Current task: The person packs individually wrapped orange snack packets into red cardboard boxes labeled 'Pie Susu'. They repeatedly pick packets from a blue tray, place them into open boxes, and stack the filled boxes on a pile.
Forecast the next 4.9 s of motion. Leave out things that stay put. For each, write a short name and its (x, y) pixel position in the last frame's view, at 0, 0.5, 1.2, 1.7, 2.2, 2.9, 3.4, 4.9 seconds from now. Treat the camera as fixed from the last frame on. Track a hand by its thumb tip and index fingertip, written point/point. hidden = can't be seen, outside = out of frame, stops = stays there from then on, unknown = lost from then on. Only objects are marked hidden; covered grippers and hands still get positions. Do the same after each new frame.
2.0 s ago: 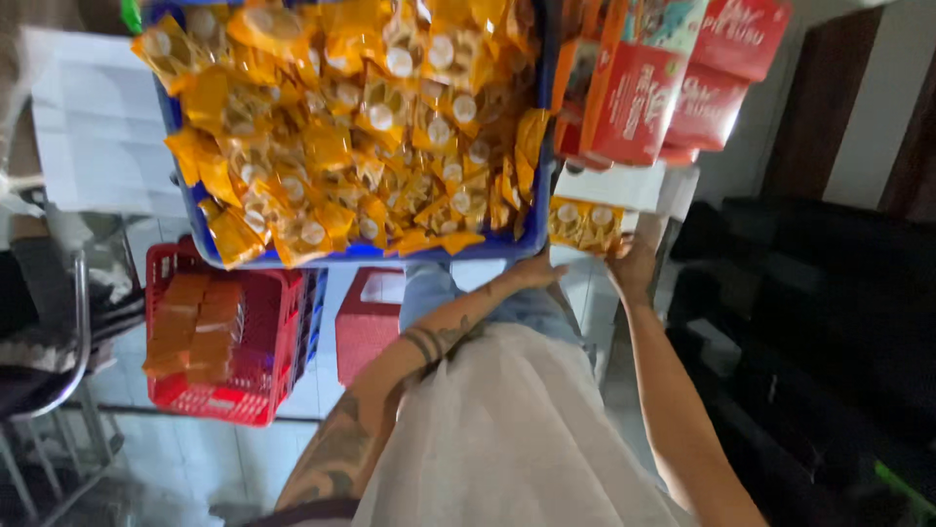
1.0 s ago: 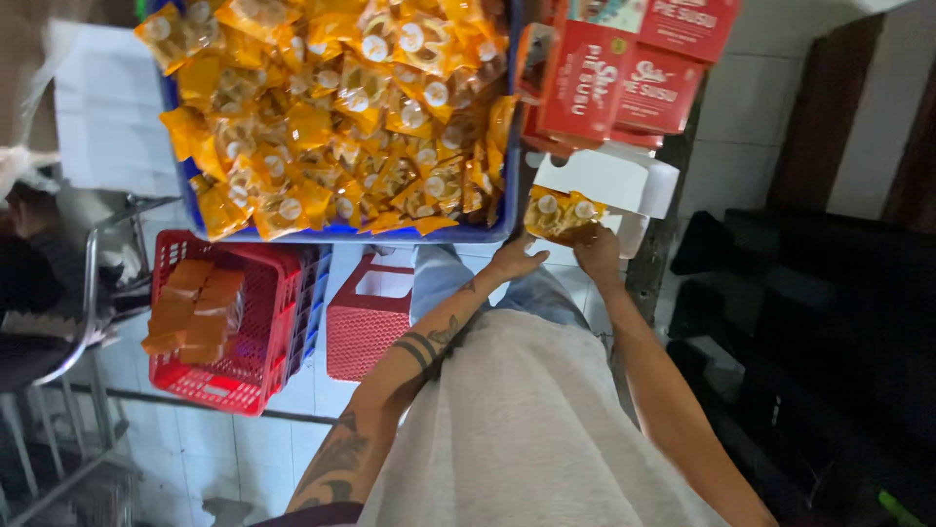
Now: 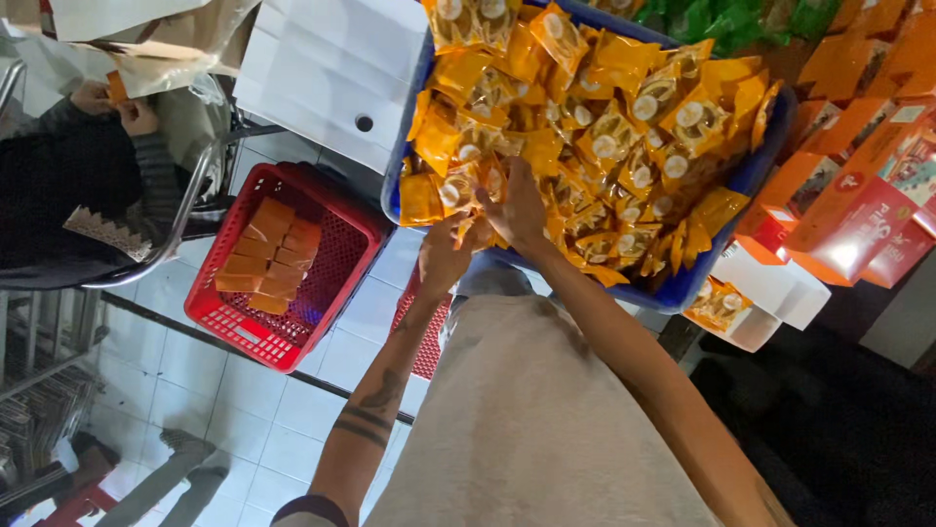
bunch of orange snack packets: (468, 220) (431, 204) (513, 192) (545, 179) (663, 281) (652, 353) (490, 280) (727, 324)
bunch of orange snack packets: hidden hidden hidden hidden hidden hidden (515, 221) (801, 344)
left hand: (477, 234)/(462, 223) (435, 190)/(426, 184) (499, 170)/(500, 166) (528, 178)/(515, 177) (635, 259)/(646, 262) (662, 295)/(677, 301) (507, 277)/(509, 265) (715, 285)/(751, 313)
right hand: (475, 197)/(503, 169) (489, 189)/(500, 175) (643, 208)/(663, 198) (702, 239)/(722, 225) (699, 276)/(705, 277) (676, 321)/(670, 321) (513, 240)/(526, 207) (817, 351)/(818, 338)

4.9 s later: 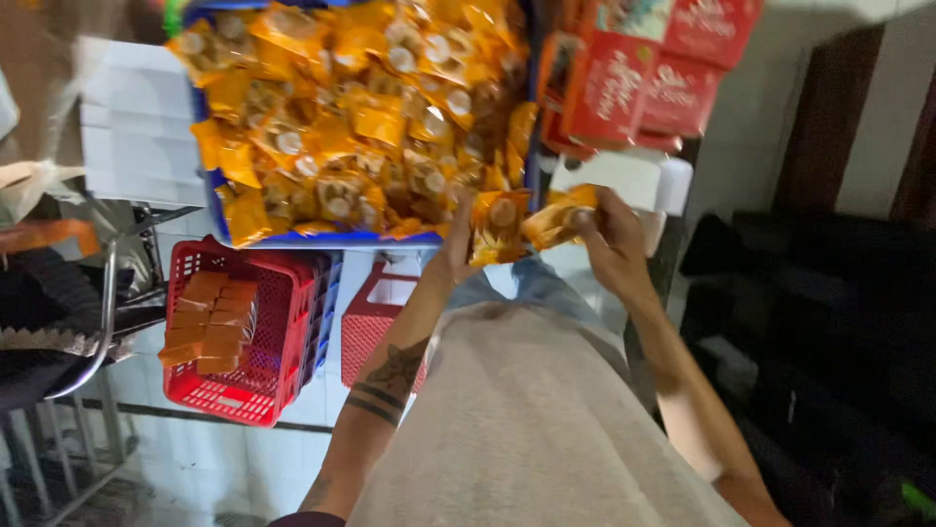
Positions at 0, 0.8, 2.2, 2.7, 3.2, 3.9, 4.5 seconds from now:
red Pie Susu box: (638, 199) (638, 199) (631, 216) (621, 216) (625, 212) (681, 63) (681, 76)
bunch of orange snack packets: (499, 225) (638, 265) (661, 235) hidden hidden hidden hidden
left hand: (461, 191)/(523, 207) (644, 242)/(636, 236) (584, 201)/(596, 162) (595, 250)/(591, 203) (617, 220)/(638, 169) (597, 62)/(564, 20) (622, 54)/(582, 21)
right hand: (577, 219)/(576, 206) (641, 250)/(628, 265) (703, 216)/(695, 199) (629, 253)/(659, 203) (628, 241)/(654, 192) (643, 104)/(713, 52) (699, 63)/(745, 46)

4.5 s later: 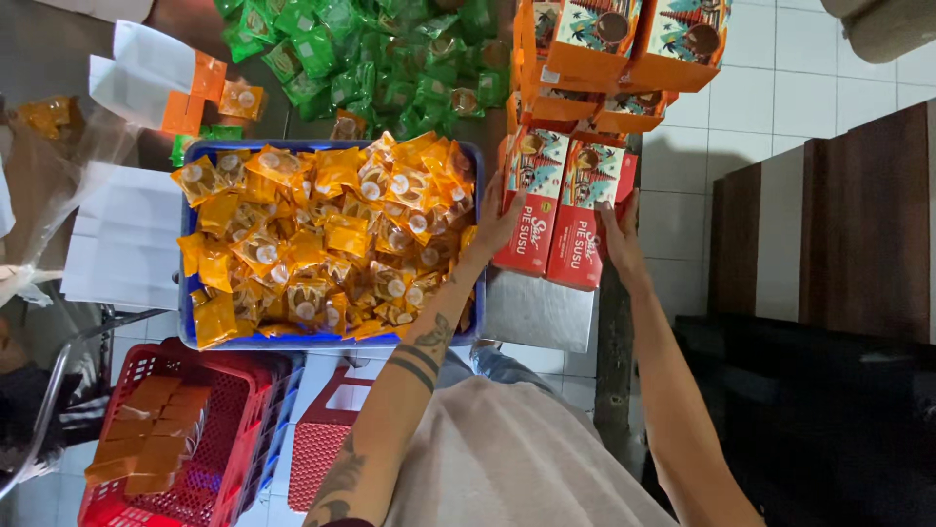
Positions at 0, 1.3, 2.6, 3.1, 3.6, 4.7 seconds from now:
red Pie Susu box: (168, 62) (168, 62) (133, 54) outside (499, 377) (546, 309)
left hand: (537, 197)/(509, 172) (541, 236)/(530, 195) (188, 78)/(138, 60) (93, 90)/(86, 77) (441, 330)/(439, 333) (438, 330)/(433, 298)
right hand: (593, 205)/(629, 193) (553, 280)/(570, 236) (408, 305)/(418, 285) (390, 302)/(401, 285) (477, 408)/(523, 334) (500, 352)/(508, 324)

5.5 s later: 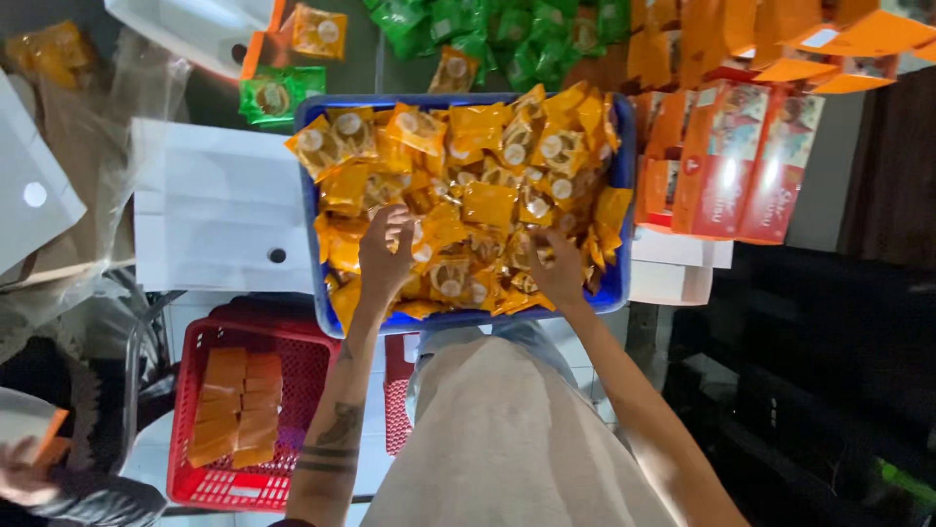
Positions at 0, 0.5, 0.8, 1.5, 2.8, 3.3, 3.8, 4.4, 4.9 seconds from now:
red Pie Susu box: (676, 269) (676, 269) (676, 269) (676, 269) (676, 269) (676, 269) (676, 269) (676, 269) (696, 275)
bunch of orange snack packets: hidden (460, 267) (434, 284) (435, 276) (510, 236) (603, 271) (624, 288) (643, 305) (632, 282)
bunch of orange snack packets: hidden hidden hidden hidden (567, 237) (740, 258) (706, 284) (666, 275) hidden
left hand: (413, 235)/(411, 212) (445, 229)/(477, 239) (432, 252)/(442, 257) (418, 249)/(447, 254) (539, 230)/(497, 227) (633, 257)/(612, 252) (658, 269)/(614, 289) (657, 292)/(644, 287) (650, 305)/(619, 280)
right hand: (530, 249)/(536, 236) (466, 278)/(462, 266) (459, 206)/(446, 189) (457, 206)/(450, 186) (579, 242)/(590, 239) (744, 257)/(762, 223) (708, 279)/(715, 259) (682, 321)/(677, 315) (670, 282)/(693, 265)

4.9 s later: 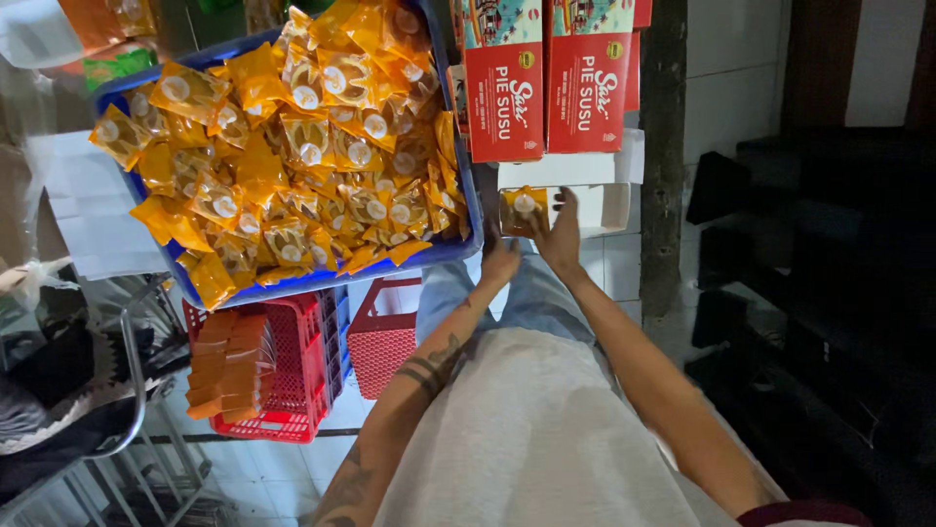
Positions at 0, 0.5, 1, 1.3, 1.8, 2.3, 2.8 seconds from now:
bunch of orange snack packets: hidden hidden hidden hidden (338, 198) (273, 216) (246, 231)
left hand: (522, 238)/(490, 213) (536, 248)/(514, 215) (531, 256)/(510, 221) (422, 259)/(411, 226) (374, 224)/(345, 183) (261, 210)/(279, 210) (222, 222)/(253, 211)
right hand: (529, 210)/(561, 183) (530, 204)/(545, 213) (529, 232)/(547, 198) (447, 218)/(442, 209) (372, 220)/(359, 211) (310, 94)/(313, 42) (336, 165)/(294, 148)

